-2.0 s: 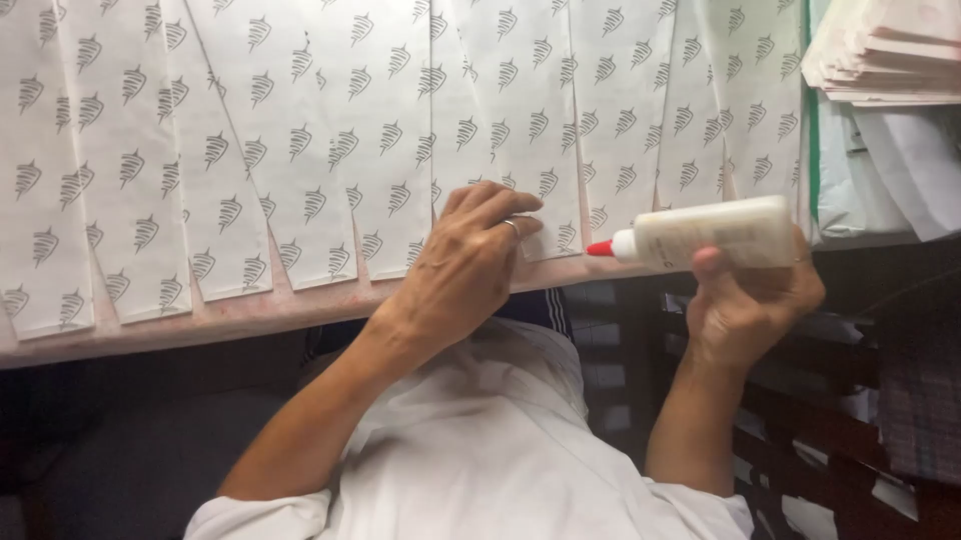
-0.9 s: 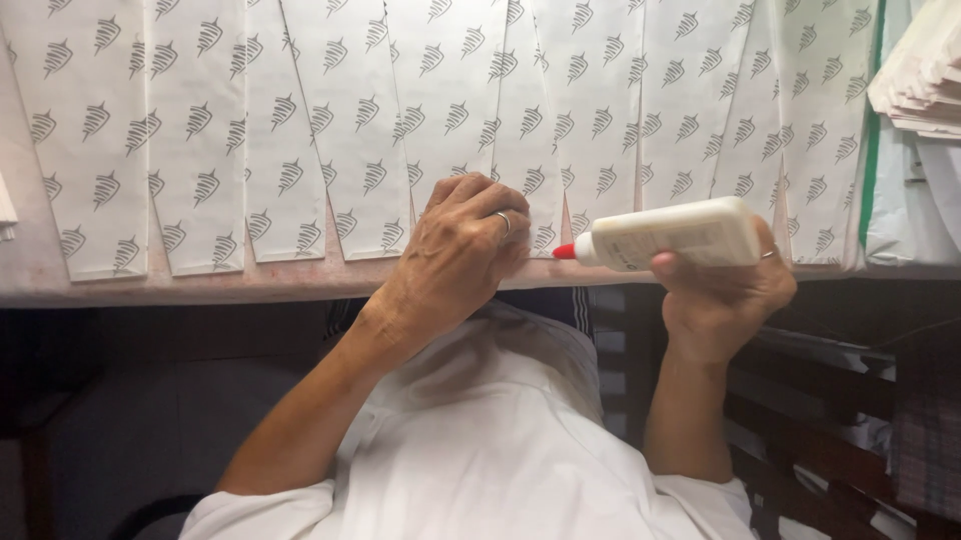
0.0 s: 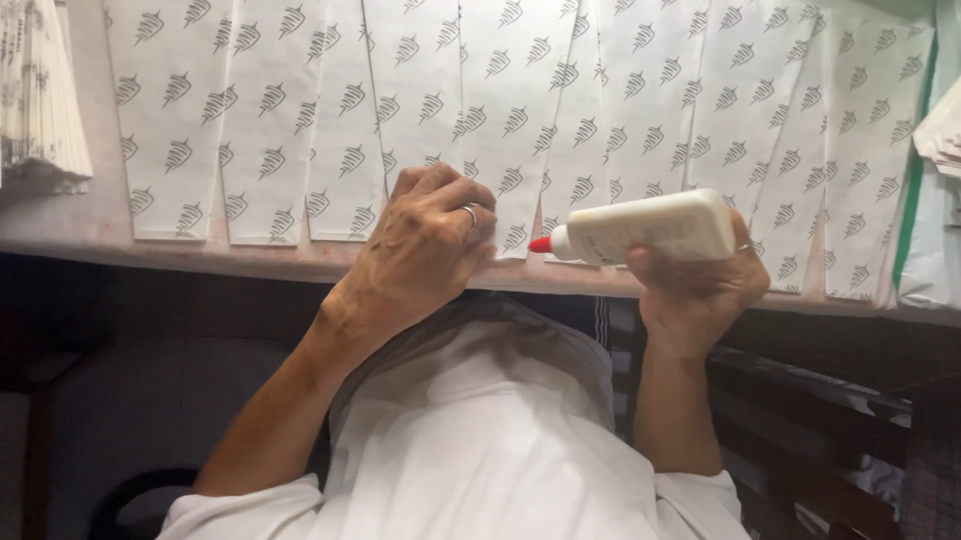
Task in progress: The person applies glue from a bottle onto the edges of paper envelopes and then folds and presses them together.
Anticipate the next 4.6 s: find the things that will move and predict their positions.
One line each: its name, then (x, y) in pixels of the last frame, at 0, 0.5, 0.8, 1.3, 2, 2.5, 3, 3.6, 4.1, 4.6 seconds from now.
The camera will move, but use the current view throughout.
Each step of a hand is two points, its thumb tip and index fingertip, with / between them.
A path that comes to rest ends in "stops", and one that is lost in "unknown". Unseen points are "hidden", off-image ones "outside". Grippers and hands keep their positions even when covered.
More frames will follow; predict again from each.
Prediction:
white glue bottle with red tip: (643, 229) (566, 223) (633, 236) (628, 232) (484, 208) (550, 210) (553, 209) (418, 192) (455, 195) (389, 195)
left hand: (489, 244)/(495, 233) (490, 273)/(486, 235) (491, 250)/(490, 231) (470, 230)/(487, 232) (414, 254)/(416, 223) (416, 238)/(408, 224) (392, 225)/(408, 213) (339, 261)/(318, 229) (331, 238)/(319, 222) (321, 223)/(316, 221)
right hand: (628, 246)/(676, 215) (558, 241)/(591, 209) (620, 247)/(665, 218) (618, 249)/(664, 221) (472, 227)/(513, 206) (541, 226)/(590, 196) (549, 227)/(596, 193) (408, 213)/(448, 199) (449, 210)/(485, 188) (379, 218)/(416, 184)

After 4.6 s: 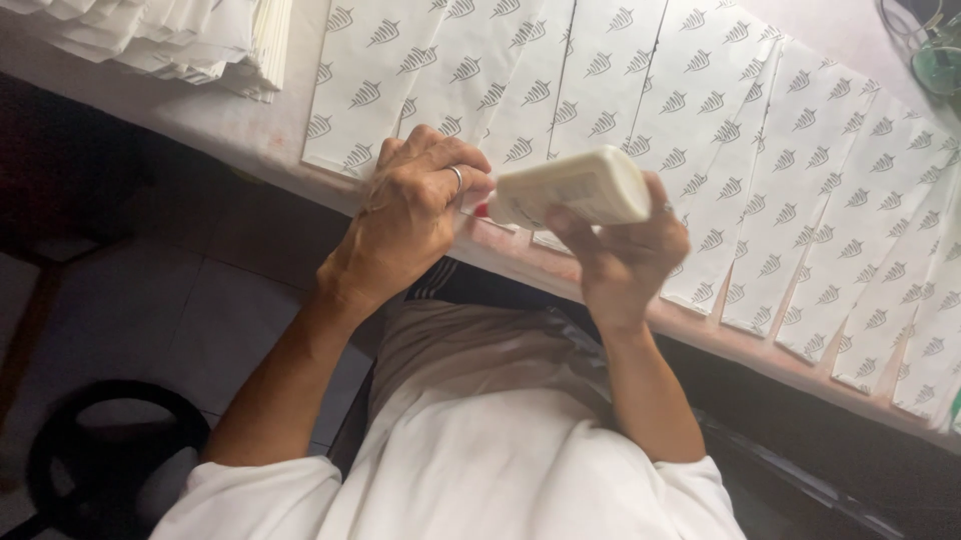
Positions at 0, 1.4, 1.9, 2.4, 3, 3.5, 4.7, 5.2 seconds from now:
white glue bottle with red tip: (571, 191) (545, 172) (525, 173) (448, 120) (418, 107) (448, 111) (488, 50) outside
left hand: (485, 196)/(484, 193) (413, 193)/(407, 170) (391, 172)/(405, 172) (336, 145)/(322, 129) (318, 154)/(325, 119) (316, 156)/(325, 119) (286, 133)/(333, 123) (375, 112)/(389, 77)
right hand: (555, 208)/(600, 188) (536, 190)/(576, 156) (514, 190)/(549, 156) (433, 148)/(476, 98) (401, 132)/(445, 115) (431, 132)/(472, 100) (473, 93)/(521, 25) outside

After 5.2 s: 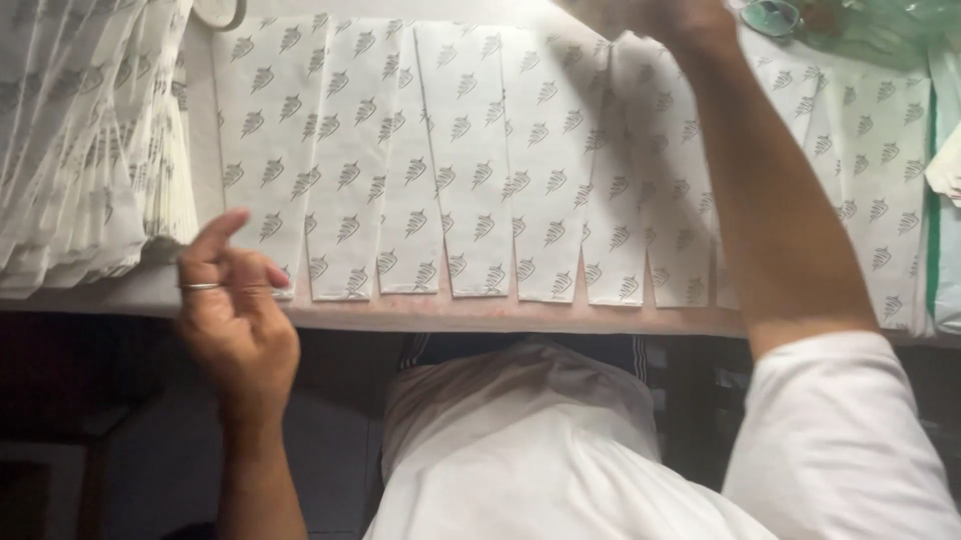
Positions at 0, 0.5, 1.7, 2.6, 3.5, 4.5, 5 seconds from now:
white glue bottle with red tip: (589, 9) hidden (736, 22) stops
white patterned paper envelope: (883, 187) (883, 187) (899, 199) (891, 213) (900, 204) (901, 212) (901, 212)
white patterned paper envelope: (824, 158) (824, 158) (824, 158) (824, 158) (824, 158) (831, 205) (825, 211)
left hand: (246, 253)/(250, 221) (701, 266)/(671, 274) (858, 326)/(871, 318) (846, 304)/(864, 301) (834, 312)/(876, 303) (808, 320)/(798, 314) (791, 302)/(782, 302)

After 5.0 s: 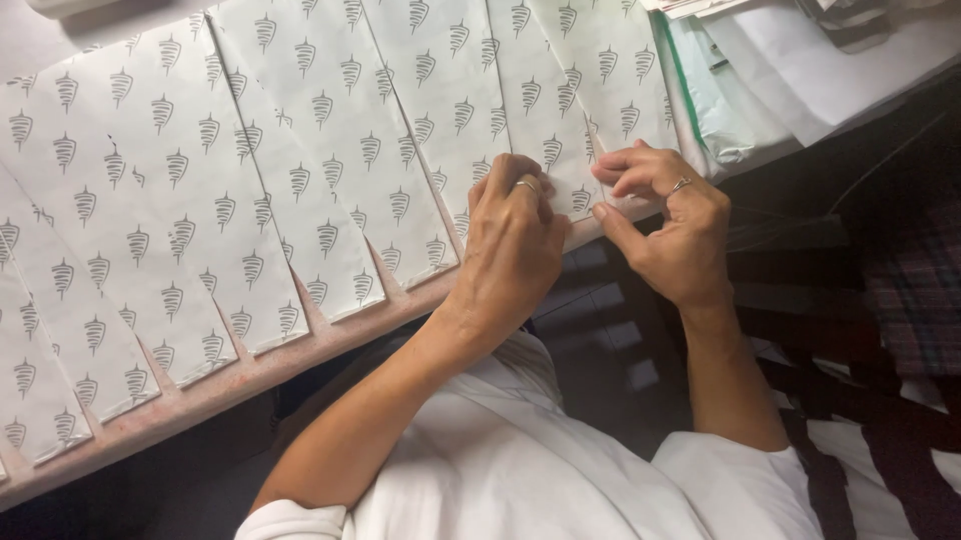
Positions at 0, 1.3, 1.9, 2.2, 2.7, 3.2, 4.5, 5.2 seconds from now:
left hand: (552, 217)/(545, 220) (532, 238)/(551, 219) (488, 269)/(483, 246) (480, 266)/(476, 249) (469, 265)/(469, 258) (469, 265)/(471, 260) (461, 250)/(465, 249) (456, 268)/(469, 256)
right hand: (582, 202)/(607, 198) (591, 178)/(593, 178) (502, 261)/(496, 233) (510, 263)/(507, 243) (514, 255)/(510, 243) (512, 254)/(509, 243) (499, 226)/(506, 210) (491, 232)/(500, 213)

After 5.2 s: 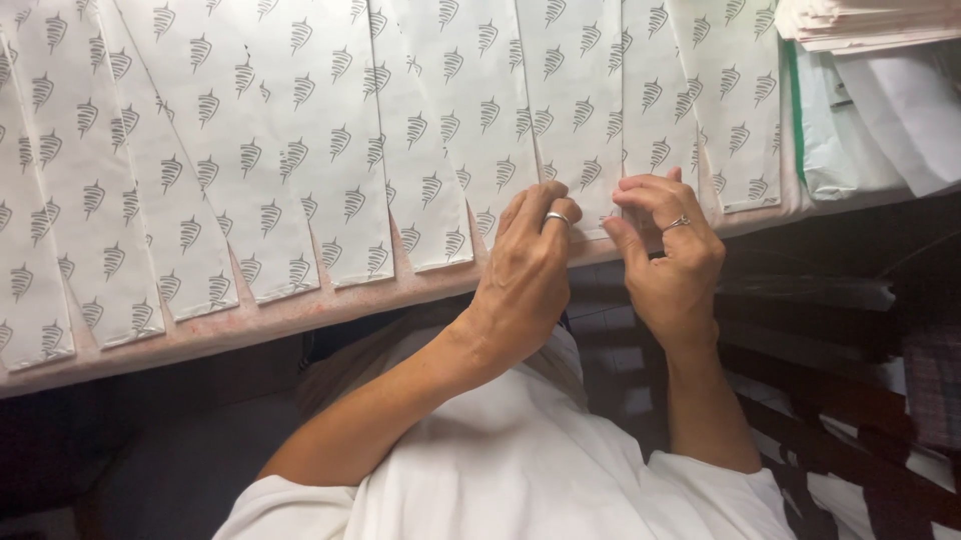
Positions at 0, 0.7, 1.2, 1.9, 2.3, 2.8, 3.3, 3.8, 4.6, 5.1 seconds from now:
white patterned paper envelope: (417, 135) (417, 135) (417, 135) (417, 135) (417, 135) (417, 135) (417, 135) (416, 146) (412, 145) (411, 154)
left hand: (548, 244)/(566, 235) (480, 256)/(491, 236) (485, 251)/(491, 250) (493, 254)/(485, 261) (478, 258)/(481, 252) (489, 253)/(489, 238) (451, 275)/(465, 263) (399, 277)/(402, 256) (400, 270)/(402, 274) (407, 280)/(405, 288)
right hand: (597, 214)/(614, 197) (532, 242)/(525, 228) (536, 239)/(529, 232) (525, 247)/(538, 244) (529, 233)/(530, 217) (526, 235)/(529, 218) (526, 232)/(511, 223) (448, 270)/(430, 250) (454, 260)/(439, 256) (445, 268)/(449, 272)

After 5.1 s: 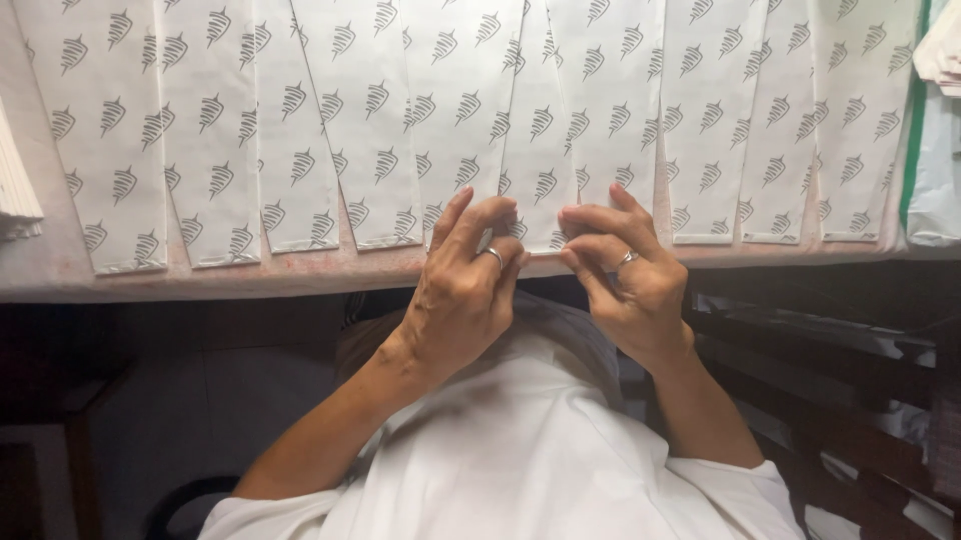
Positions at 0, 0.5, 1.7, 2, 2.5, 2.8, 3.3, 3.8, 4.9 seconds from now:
left hand: (520, 252)/(516, 259) (516, 251)/(511, 250) (488, 256)/(497, 248) (448, 262)/(444, 233) (445, 271)/(449, 258) (439, 269)/(448, 270) (453, 252)/(442, 256) (443, 255)/(433, 247) (403, 261)/(394, 244)
right hand: (560, 246)/(565, 251) (534, 244)/(560, 218) (563, 235)/(551, 217) (481, 266)/(469, 243) (492, 267)/(486, 255) (502, 262)/(485, 264) (491, 250)/(495, 255) (468, 245)/(480, 221) (483, 244)/(457, 225)

